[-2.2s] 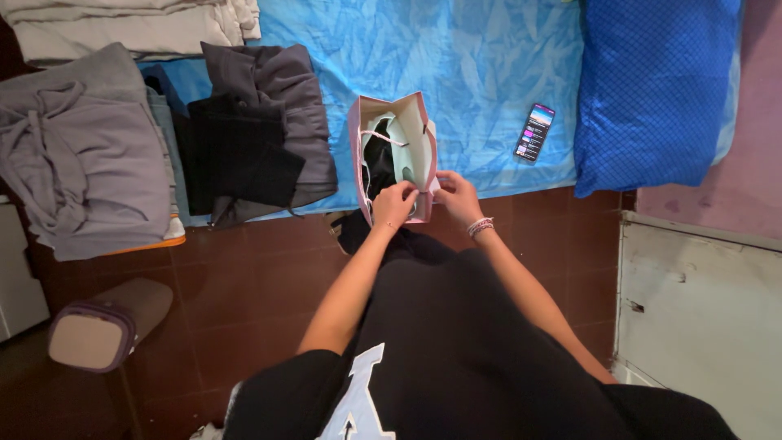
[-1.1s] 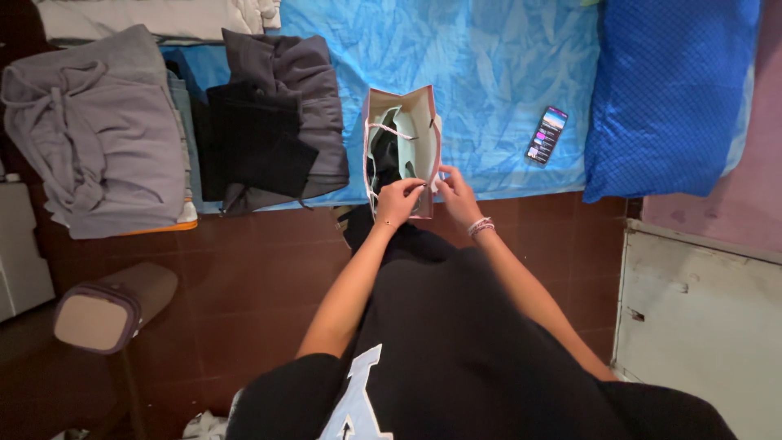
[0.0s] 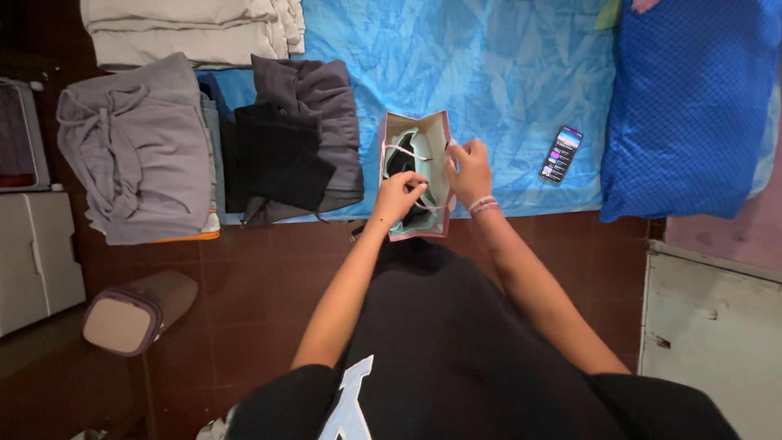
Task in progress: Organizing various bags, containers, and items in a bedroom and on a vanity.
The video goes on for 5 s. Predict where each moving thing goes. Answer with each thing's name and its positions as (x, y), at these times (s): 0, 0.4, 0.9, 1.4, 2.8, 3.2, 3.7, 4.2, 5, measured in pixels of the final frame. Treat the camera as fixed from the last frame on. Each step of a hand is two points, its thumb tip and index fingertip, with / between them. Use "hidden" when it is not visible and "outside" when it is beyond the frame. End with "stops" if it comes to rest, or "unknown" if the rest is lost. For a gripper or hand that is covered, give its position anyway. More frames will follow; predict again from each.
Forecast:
pink paper gift bag with cord handles: (414, 171) (414, 170) (418, 168) (416, 167) (415, 176) (414, 161) (422, 142) (427, 143) (433, 138)
left hand: (425, 186)/(425, 179) (419, 185)/(417, 178) (437, 206)/(436, 203) (445, 208)/(444, 202) (371, 173)/(377, 181) (375, 129)/(382, 143) (426, 140)/(423, 131) (379, 190)/(382, 162) (417, 203)/(398, 173)
right hand: (447, 160)/(451, 153) (450, 194)/(446, 199) (503, 163)/(499, 164) (469, 197)/(466, 186) (490, 167)/(485, 168) (478, 137)/(466, 144) (436, 128)/(425, 131) (445, 113)/(443, 118) (464, 112)/(452, 124)

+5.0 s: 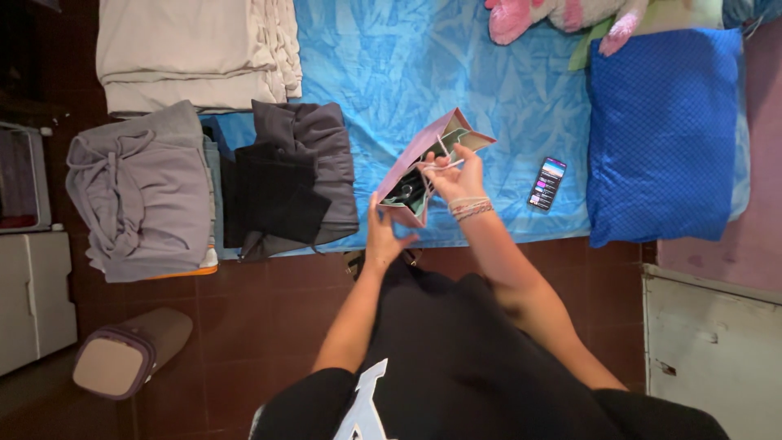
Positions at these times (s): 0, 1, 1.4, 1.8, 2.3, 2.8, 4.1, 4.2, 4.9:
pink paper gift bag with cord handles: (428, 169) (431, 175) (424, 185) (426, 181) (420, 182) (419, 186) (430, 180) (429, 182) (425, 184)
left hand: (415, 231)/(396, 202) (404, 205)/(395, 182) (401, 189)/(397, 189) (389, 186)/(389, 188) (384, 194)/(385, 192) (397, 200)/(408, 174) (425, 207)/(420, 164) (424, 210)/(424, 172) (417, 207)/(417, 189)
right hand: (456, 145)/(445, 156) (459, 141)/(452, 151) (441, 159)/(433, 164) (479, 187)/(487, 169) (467, 181)/(461, 177) (468, 187)/(460, 173) (443, 202)/(446, 164) (443, 205)/(440, 170) (427, 203)/(429, 183)

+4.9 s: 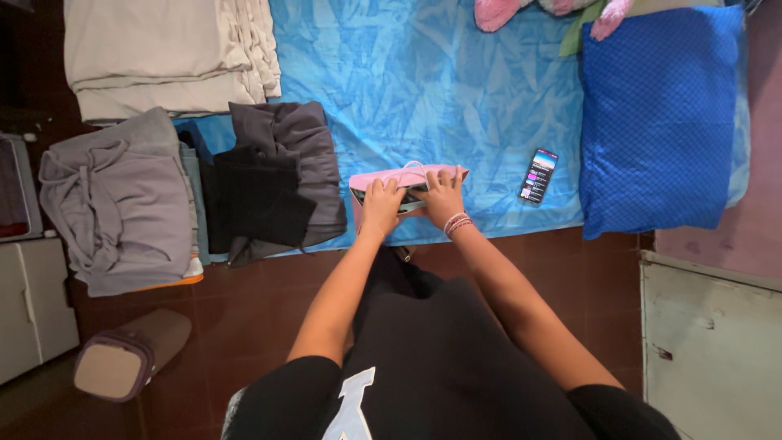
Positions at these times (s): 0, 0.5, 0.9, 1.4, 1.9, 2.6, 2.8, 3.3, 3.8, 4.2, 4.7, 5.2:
pink paper gift bag with cord handles: (407, 191) (408, 192) (407, 201) (402, 217) (391, 249) (185, 416) outside outside outside outside outside outside
left hand: (400, 214)/(399, 196) (400, 216)/(408, 202) (403, 231)/(411, 217) (399, 236)/(398, 216) (388, 259)/(384, 247) (186, 419)/(163, 424) outside outside outside outside outside outside
right hand: (410, 211)/(411, 190) (421, 217)/(418, 195) (426, 230)/(416, 218) (418, 228)/(413, 218) (405, 250)/(401, 241) (184, 412)/(181, 406) outside outside outside outside outside outside

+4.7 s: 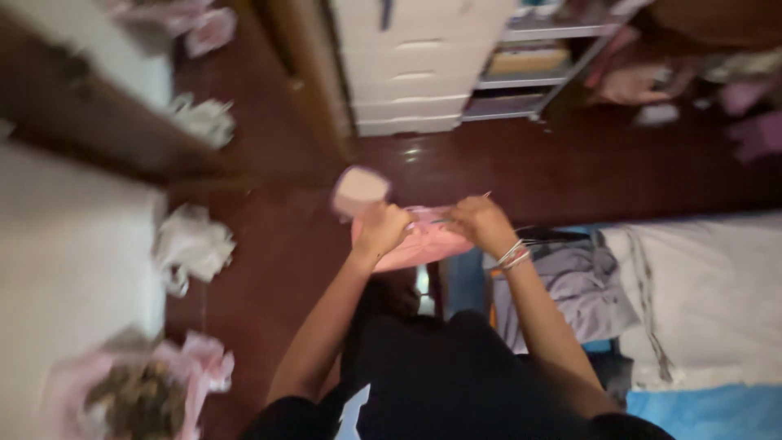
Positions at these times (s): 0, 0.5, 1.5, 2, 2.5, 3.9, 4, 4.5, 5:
pink paper gift bag with cord handles: (418, 237) (454, 213) (568, 154) (690, 89) (700, 12) (677, 2) (678, 0) outside outside
left hand: (412, 231)/(414, 224) (479, 177)/(483, 171) (648, 74)/(652, 77) outside outside outside outside outside outside
right hand: (445, 231)/(448, 220) (496, 189)/(505, 163) (664, 91)/(669, 81) outside outside outside outside outside outside

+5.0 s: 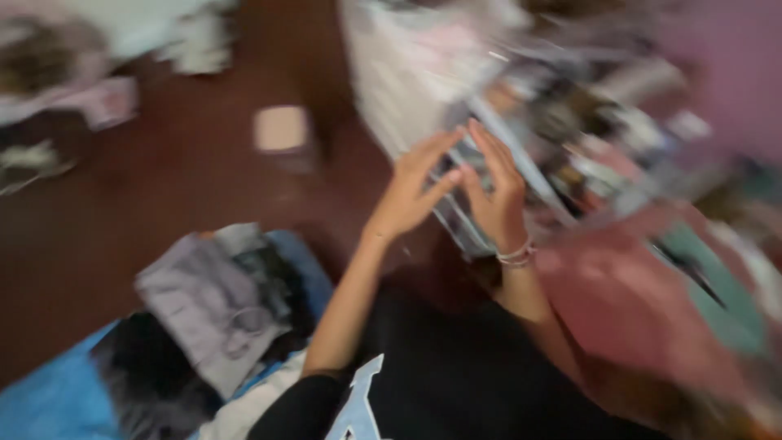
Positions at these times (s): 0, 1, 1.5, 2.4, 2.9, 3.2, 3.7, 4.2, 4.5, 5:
small bin with purple-rimmed cream lid: (283, 134) (283, 134) (283, 134) (283, 134) (288, 146) (295, 161) (327, 175) (369, 238) (386, 301) outside
left hand: (460, 175)/(459, 131) (101, 10)/(108, 6) outside (266, 119)/(267, 132) (280, 131)/(274, 141) (294, 136)/(295, 132) (336, 152)/(349, 144) (389, 208)/(415, 215) (415, 274)/(440, 284) (502, 421)/(521, 420)
right hand: (465, 165)/(472, 130) outside outside (296, 141)/(301, 144) (303, 151)/(316, 157) (300, 178)/(310, 190) (317, 200)/(321, 213) (338, 263)/(335, 269) (349, 321)/(345, 320) outside

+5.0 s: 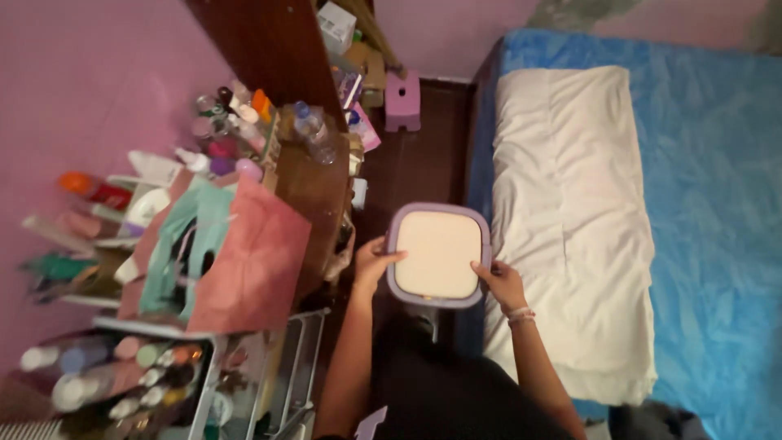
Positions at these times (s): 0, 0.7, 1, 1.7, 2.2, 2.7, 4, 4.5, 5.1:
small bin with purple-rimmed cream lid: (437, 255) (421, 166) (407, 169) (401, 183) (394, 169) (392, 171) (392, 171) (392, 171) hidden
left hand: (406, 255)/(394, 238) (403, 163)/(385, 156) (388, 156)/(378, 158) (388, 169)/(375, 171) (392, 166)/(372, 164) (389, 123)/(379, 126) (337, 160)/(316, 168) (326, 312)/(303, 311) outside
right hand: (473, 264)/(477, 268) (445, 168)/(457, 178) (427, 168)/(433, 179) (417, 187)/(424, 194) (410, 171)/(414, 175) (417, 115)/(410, 126) (357, 101)/(344, 117) (327, 238)/(314, 253) outside

